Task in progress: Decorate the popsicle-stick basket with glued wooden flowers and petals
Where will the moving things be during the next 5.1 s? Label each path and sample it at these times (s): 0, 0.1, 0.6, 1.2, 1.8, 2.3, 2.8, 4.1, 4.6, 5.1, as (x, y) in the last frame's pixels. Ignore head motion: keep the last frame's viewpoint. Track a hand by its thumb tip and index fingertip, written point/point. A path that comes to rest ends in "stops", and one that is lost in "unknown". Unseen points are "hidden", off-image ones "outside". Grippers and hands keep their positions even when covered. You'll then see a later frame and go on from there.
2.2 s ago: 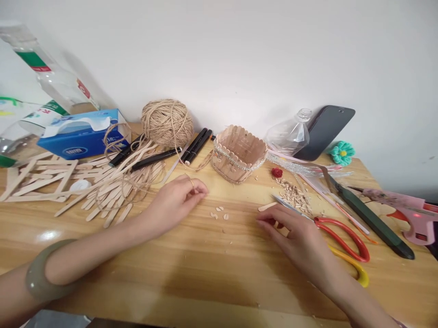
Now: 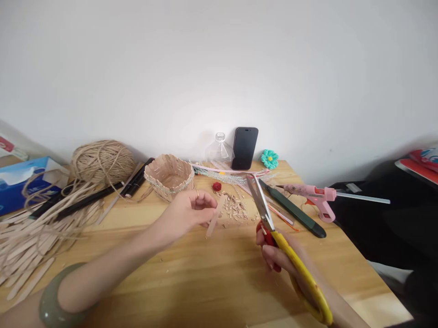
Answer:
scissors with red and yellow handles: (275, 239) (266, 236) (227, 237) (216, 235) (218, 233) (218, 235) (219, 241) hidden (211, 248) (223, 235)
short wooden popsicle stick: (216, 217) (214, 221) (196, 206) (191, 204) (190, 204) (191, 205) (190, 210) (168, 200) (167, 192) (188, 194)
left hand: (219, 212)/(215, 211) (218, 215)/(213, 210) (197, 208)/(198, 208) (191, 205)/(190, 208) (189, 205)/(190, 209) (192, 203)/(193, 206) (192, 210)/(190, 215) (186, 204)/(181, 205) (184, 198)/(171, 197) (181, 193)/(186, 192)
right hand: (259, 242)/(259, 249) (251, 243)/(250, 248) (227, 250)/(217, 249) (215, 253)/(208, 240) (217, 253)/(212, 237) (219, 251)/(220, 250) (222, 261)/(227, 256) unknown

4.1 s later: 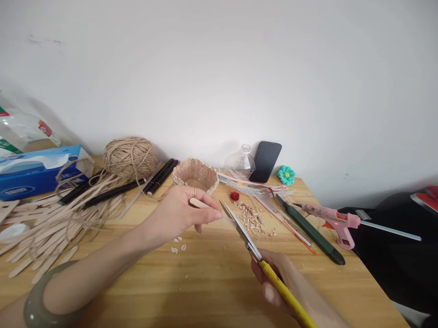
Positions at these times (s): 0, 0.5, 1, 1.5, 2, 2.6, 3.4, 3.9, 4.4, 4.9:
scissors with red and yellow handles: hidden (262, 266) (271, 253) (264, 255) (258, 256) (262, 261) (253, 260) (254, 263) (261, 263) (256, 263)
short wooden popsicle stick: (205, 207) (205, 199) (226, 204) (218, 206) (223, 220) (229, 223) (229, 242) (231, 240) (228, 224) (220, 219)
left hand: (223, 214)/(218, 215) (223, 208)/(209, 205) (221, 203)/(224, 202) (219, 207)/(220, 204) (228, 224)/(229, 218) (232, 229)/(234, 228) (235, 232)/(226, 233) (237, 236)/(228, 238) (234, 226)/(224, 225) (232, 225)/(220, 215)

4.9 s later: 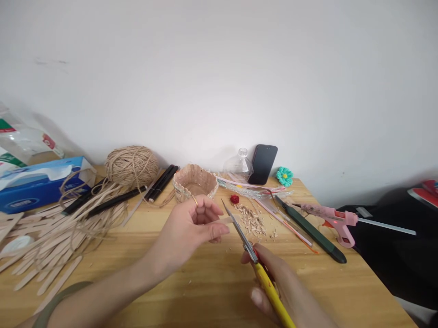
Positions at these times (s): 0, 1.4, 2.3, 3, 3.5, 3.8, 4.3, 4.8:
scissors with red and yellow handles: (257, 264) (258, 271) (265, 282) (257, 282) (253, 282) (268, 295) (263, 290) (244, 272)
short wooden popsicle stick: (220, 222) (226, 237) (222, 260) (215, 260) (215, 262) (224, 266) (230, 266) (219, 251)
left hand: (232, 228)/(220, 218) (235, 236)/(231, 238) (238, 248)/(231, 253) (230, 252)/(223, 258) (232, 254)/(224, 259) (243, 255)/(234, 262) (243, 258)/(236, 266) (224, 249)/(221, 256)
right hand: (246, 284)/(244, 270) (245, 280)/(255, 284) (259, 292)/(263, 313) unknown

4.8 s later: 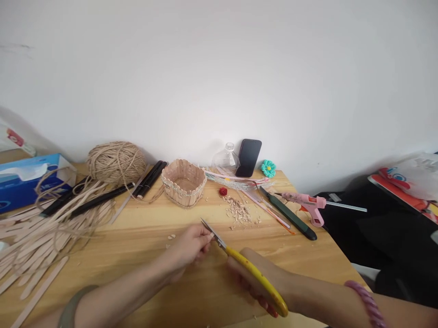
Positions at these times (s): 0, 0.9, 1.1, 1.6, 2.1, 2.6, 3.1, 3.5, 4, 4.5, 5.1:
scissors with red and yellow handles: (231, 253) (287, 252) (284, 250) (274, 243) (288, 219) (265, 225) (261, 228) (262, 226) (260, 227) (256, 224) (257, 222)
short wooden popsicle stick: (209, 238) (217, 205) (217, 206) (217, 209) (216, 213) stops
left hand: (213, 236)/(210, 242) (240, 227)/(246, 210) (257, 246)/(265, 225) (241, 229)/(250, 229) (233, 227)/(236, 228) (232, 230)/(229, 234) (225, 241)/(232, 236) (227, 237)/(224, 234) (230, 236)/(225, 236) (229, 233)/(227, 237) (224, 232)/(227, 230)
right hand: (225, 270)/(243, 280) (283, 248)/(284, 282) (283, 249)/(284, 287) (272, 241)/(271, 281) (265, 223)/(266, 231) (234, 239)/(236, 233) (232, 241)/(237, 235) (231, 239)/(235, 234) (229, 237)/(236, 233) (227, 235)/(234, 231) (229, 231)/(234, 234)

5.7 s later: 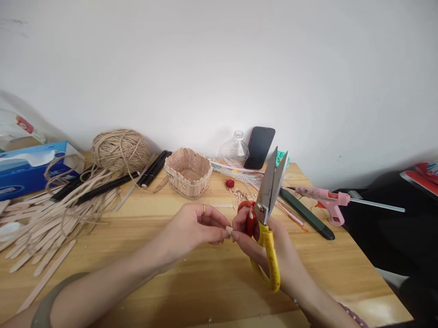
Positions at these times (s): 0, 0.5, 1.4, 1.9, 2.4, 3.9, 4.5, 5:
scissors with red and yellow handles: (263, 225) (261, 228) (268, 219) (244, 237) (239, 237) (236, 233) stops
small wooden petal piece: (229, 231) (229, 234) (229, 223) (218, 200) (215, 199) (213, 197) stops
left hand: (234, 233)/(230, 230) (232, 236)/(227, 235) (229, 224)/(228, 225) (218, 199)/(214, 200) (215, 197)/(213, 199) (212, 193)/(210, 197) stops
right hand: (233, 234)/(240, 230) (233, 238)/(236, 232) (225, 223)/(238, 223) (230, 253)/(228, 243) (224, 252)/(223, 241) (220, 247)/(222, 243) (221, 244)/(232, 251) (218, 242)/(237, 253)

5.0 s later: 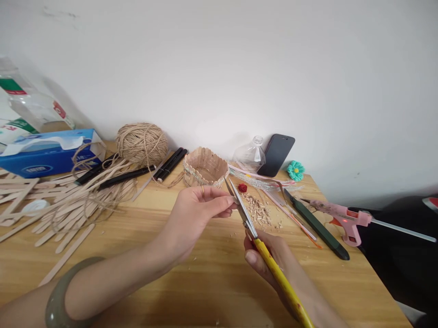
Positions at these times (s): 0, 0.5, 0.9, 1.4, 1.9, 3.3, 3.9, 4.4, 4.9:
scissors with red and yellow handles: (257, 241) (258, 245) (259, 251) (280, 245) (273, 246) (271, 232) (335, 244) (323, 252) (313, 258)
short wooden popsicle stick: (226, 213) (226, 213) (226, 213) (226, 213) (226, 213) (226, 213) (226, 213) (230, 211) (235, 209)
small wooden petal piece: (235, 201) (233, 202) (237, 209) (242, 213) (185, 237) (176, 242) (176, 242) hidden hidden
left hand: (237, 197)/(235, 199) (236, 200)/(235, 203) (239, 206)/(237, 209) (243, 211)/(243, 215) (186, 236)/(186, 239) (167, 226)/(170, 231) (201, 201)/(204, 203) (221, 217)/(222, 224) (243, 210)/(242, 213)
right hand: (241, 247)/(254, 261) (234, 249)/(257, 262) (239, 253)/(260, 268) (270, 243)/(276, 288) (264, 249)/(271, 278) (256, 235)/(273, 269) (313, 235)/(311, 266) unknown

